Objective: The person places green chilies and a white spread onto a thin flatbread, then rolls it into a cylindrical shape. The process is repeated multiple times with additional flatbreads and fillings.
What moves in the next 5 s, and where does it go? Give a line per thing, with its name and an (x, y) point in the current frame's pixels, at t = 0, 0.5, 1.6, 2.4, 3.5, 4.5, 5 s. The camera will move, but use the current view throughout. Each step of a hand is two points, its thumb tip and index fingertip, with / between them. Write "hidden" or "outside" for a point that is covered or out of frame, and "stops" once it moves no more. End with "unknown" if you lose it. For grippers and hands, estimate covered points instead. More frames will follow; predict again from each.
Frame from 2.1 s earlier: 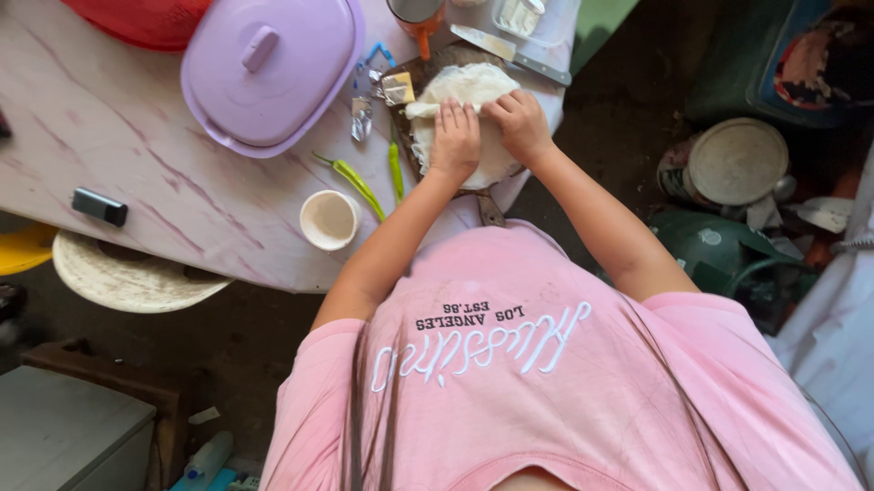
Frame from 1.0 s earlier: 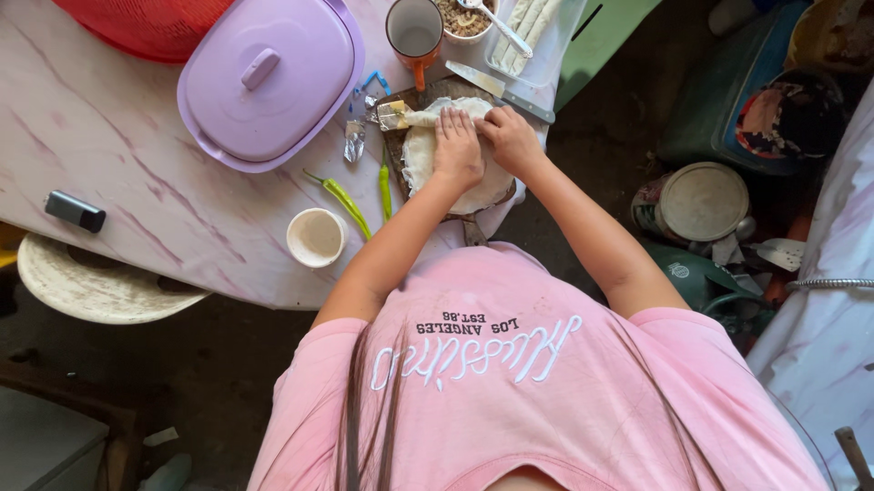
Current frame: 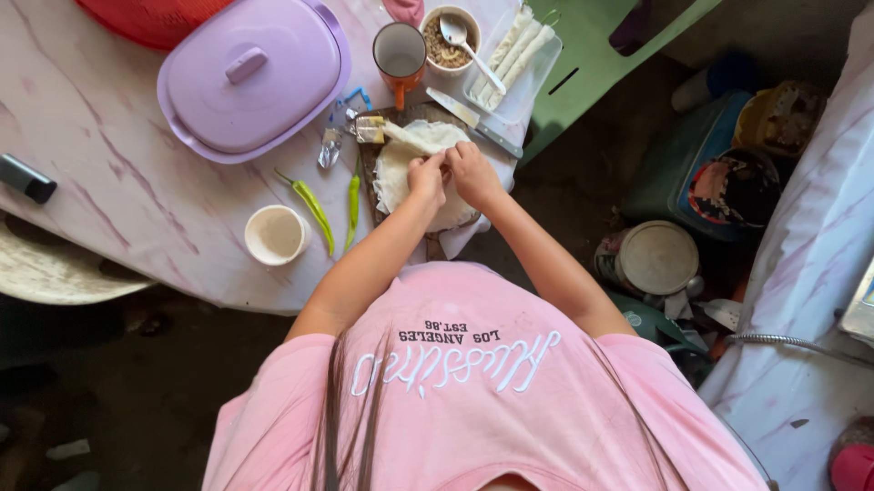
rolled flatbread with chili filling: (421, 142) (393, 122) (269, 160) (309, 188) (294, 165) (368, 136) (451, 114)
left hand: (441, 145)/(436, 149) (409, 135)/(416, 127) (288, 170)/(296, 158) (319, 206)/(334, 195) (314, 188)/(309, 153) (372, 184)/(349, 146) (424, 169)/(423, 198)
right hand: (454, 167)/(450, 158) (462, 163)/(458, 141) (366, 231)/(357, 229) (341, 223)/(322, 190) (369, 200)/(334, 192) (360, 168)/(362, 158) (445, 141)/(442, 118)

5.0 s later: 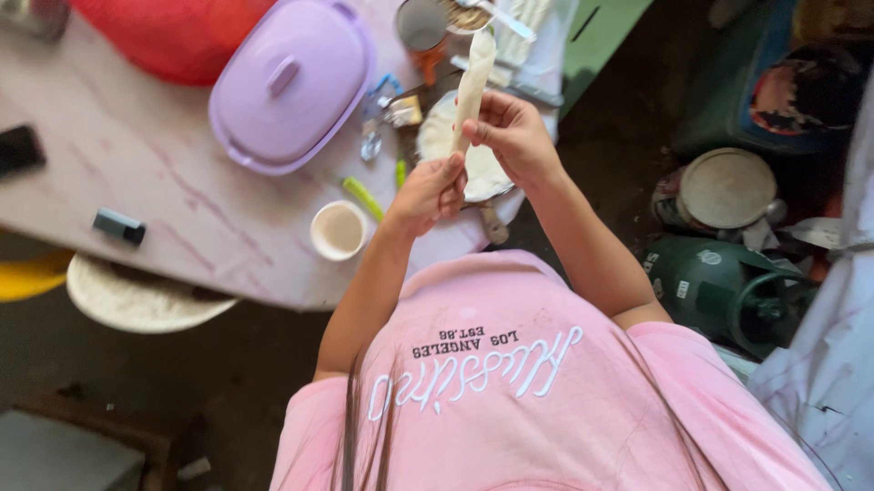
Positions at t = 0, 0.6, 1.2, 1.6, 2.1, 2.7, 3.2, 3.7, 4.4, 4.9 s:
rolled flatbread with chili filling: (471, 93) outside (537, 10) (519, 6) stops
stack of thin white flatbreads: (464, 150) (464, 150) (464, 150) (464, 150) (435, 96) (451, 81) (429, 122) (415, 133) (443, 118) (437, 124)
left hand: (454, 154)/(458, 184) (444, 150)/(456, 168) (433, 165)/(424, 167) (458, 192)/(451, 155) (429, 152)/(417, 133) (401, 120)/(399, 121) (415, 148)/(411, 138) (403, 126)/(398, 107) (432, 170)/(421, 136) (411, 158)/(397, 132)
right hand: (469, 122)/(462, 99) outside (541, 2)/(549, 5) (527, 69)/(533, 76) (499, 131)/(504, 126) (500, 51)/(500, 45) (456, 160)/(454, 141) (467, 132)/(465, 115) (484, 119)/(491, 100) (476, 96)/(477, 89)

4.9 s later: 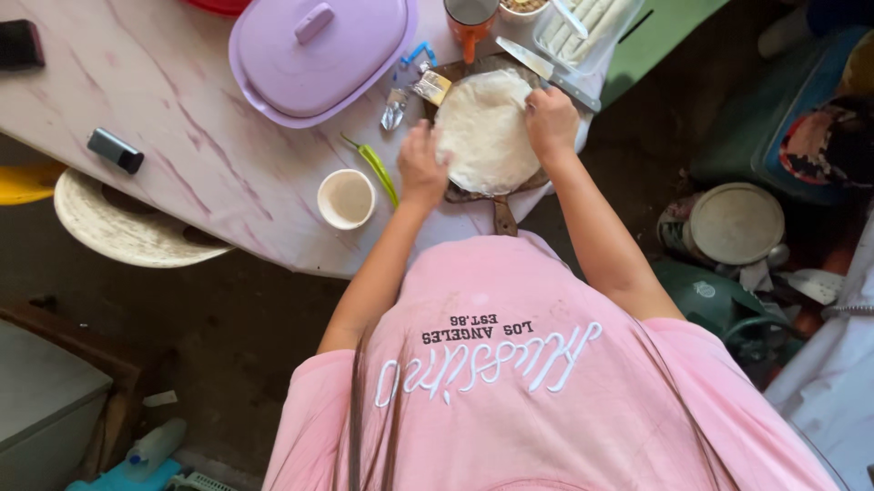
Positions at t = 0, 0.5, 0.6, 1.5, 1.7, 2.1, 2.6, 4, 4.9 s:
stack of thin white flatbreads: (486, 131) (503, 127) stops
long green chili: (380, 170) (398, 184) (405, 173) (496, 146) stops
knife with gray handle: (549, 72) (549, 72) (549, 72) (549, 72) (541, 69) (542, 68) (499, 134) (523, 191) (565, 131)
cheese block in foil: (433, 87) (433, 87) (433, 87) (433, 87) (429, 88) (431, 84) (429, 74) (449, 146) (404, 109)
pale yellow cheese slice: hidden hidden hidden hidden hidden hidden hidden (483, 135) (518, 71)
left hand: (448, 155)/(438, 126) (384, 136)/(383, 134) (386, 141)/(390, 139) (431, 109)/(423, 98) (425, 85)/(409, 57) (433, 89)/(418, 68) (430, 82)/(428, 60) (480, 164)/(472, 125) (427, 118)/(409, 98)
right hand: (529, 103)/(531, 96) (550, 97)/(566, 75) (532, 109)/(543, 87) (517, 108)/(519, 101) (564, 86)/(560, 75) (557, 102)/(563, 87) (527, 163)/(522, 143) (547, 209)/(539, 187) (563, 163)/(564, 139)

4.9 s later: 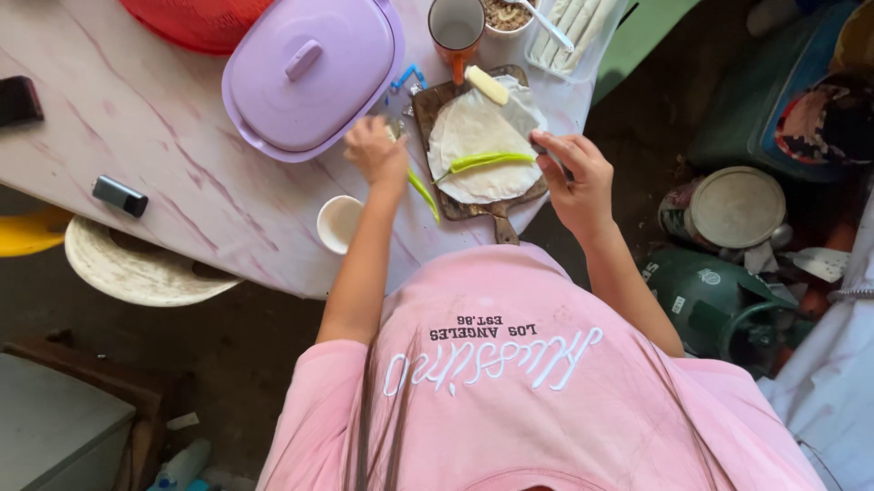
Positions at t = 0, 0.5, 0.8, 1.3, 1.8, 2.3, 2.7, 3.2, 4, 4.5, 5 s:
knife with gray handle: (531, 131) (510, 169) (515, 176) (540, 160) (536, 168) (538, 163) (538, 164) (532, 168) (526, 161) (535, 154) (586, 141)
cheese block in foil: (391, 131) (380, 148) stops
pale yellow cheese slice: (488, 85) (466, 116) (469, 117) (475, 106) (492, 108) (502, 107) (493, 109) (494, 110) (492, 111) (508, 106) (577, 96)
left hand: (412, 138)/(395, 121) (467, 122)/(474, 112) (479, 124)/(478, 113) (458, 96)/(475, 85) (483, 104)/(493, 83) (492, 111)/(503, 91) (482, 108)/(493, 84) (486, 110)/(496, 85) (471, 127)/(489, 88) (483, 124)/(488, 97) (467, 156)/(473, 153)
right hand: (538, 164)/(536, 142) (541, 194)/(523, 176) (547, 200)/(530, 182) (555, 192)/(547, 168) (547, 195)/(545, 171) (544, 192)/(546, 169) (550, 193)/(547, 169) (546, 197)/(541, 173) (533, 190)/(533, 169) (543, 187)/(545, 167) (589, 185)/(593, 164)

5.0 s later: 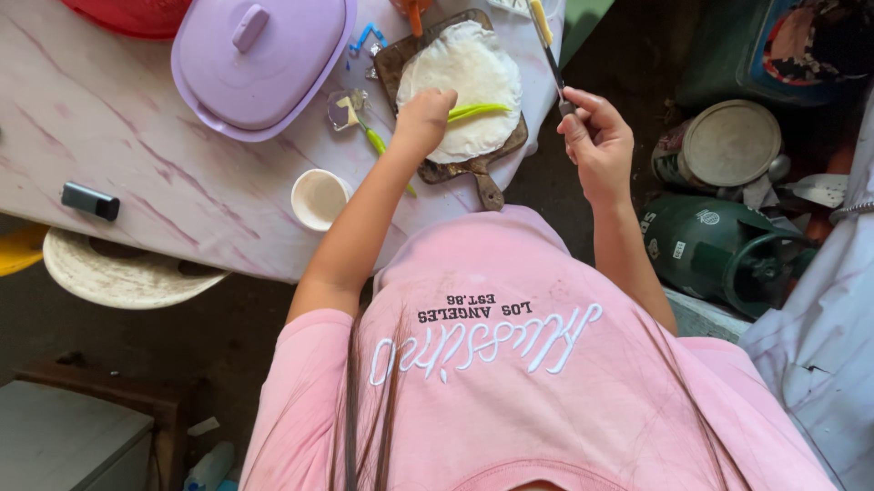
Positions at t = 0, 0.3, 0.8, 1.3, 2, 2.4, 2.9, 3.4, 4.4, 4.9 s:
knife with gray handle: (554, 71) (552, 76) (548, 76) (549, 81) (531, 90) (514, 122) (545, 65) (503, 37) stops
pale yellow cheese slice: (541, 20) (536, 29) (534, 30) (533, 37) (507, 45) (470, 56) (443, 53) (426, 77) (445, 100) (447, 94)
left hand: (440, 110)/(446, 106) (436, 114)/(443, 106) (444, 118)/(445, 119) (445, 123)/(440, 119) (444, 75)/(456, 59) (471, 69)/(483, 48) (453, 59)/(450, 48) (427, 79)/(423, 73) (445, 91)/(447, 94) (448, 91)/(449, 95)
right hand: (565, 121)/(566, 97) (562, 122)/(562, 99) (561, 121)/(561, 98) (562, 126)/(562, 103) (546, 132)/(546, 111) (544, 143)/(525, 128) (558, 107)/(556, 84) (510, 52)/(513, 37) (454, 92)/(454, 88) (452, 91)/(453, 90)

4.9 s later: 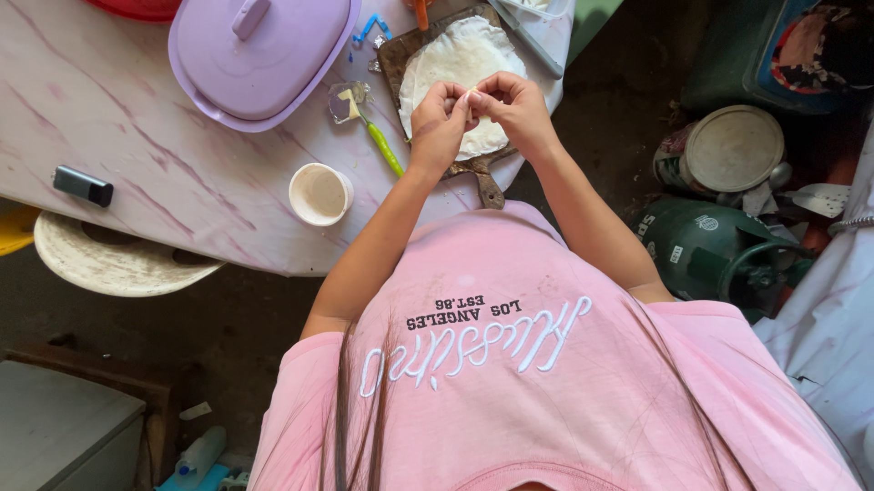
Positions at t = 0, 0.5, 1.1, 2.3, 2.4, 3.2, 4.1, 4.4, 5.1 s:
long green chili: (487, 114) (487, 114) (463, 107) (466, 108) (465, 108) (468, 105) (468, 105) (468, 105) (462, 97)
pale yellow cheese slice: (467, 98) (491, 87) hidden hidden hidden hidden hidden hidden hidden
left hand: (468, 95)/(468, 99) (434, 82)/(428, 72) (456, 113)/(450, 111) (457, 117)/(449, 107) (457, 117)/(449, 107) (416, 86)/(427, 55) (396, 53)/(400, 9) (411, 65)/(407, 45) (439, 112)/(433, 100)
right hand: (474, 97)/(474, 95) (496, 79)/(498, 76) (480, 108)/(473, 99) (483, 118)/(481, 108) (481, 117)/(478, 109) (512, 104)/(507, 90) outside unknown

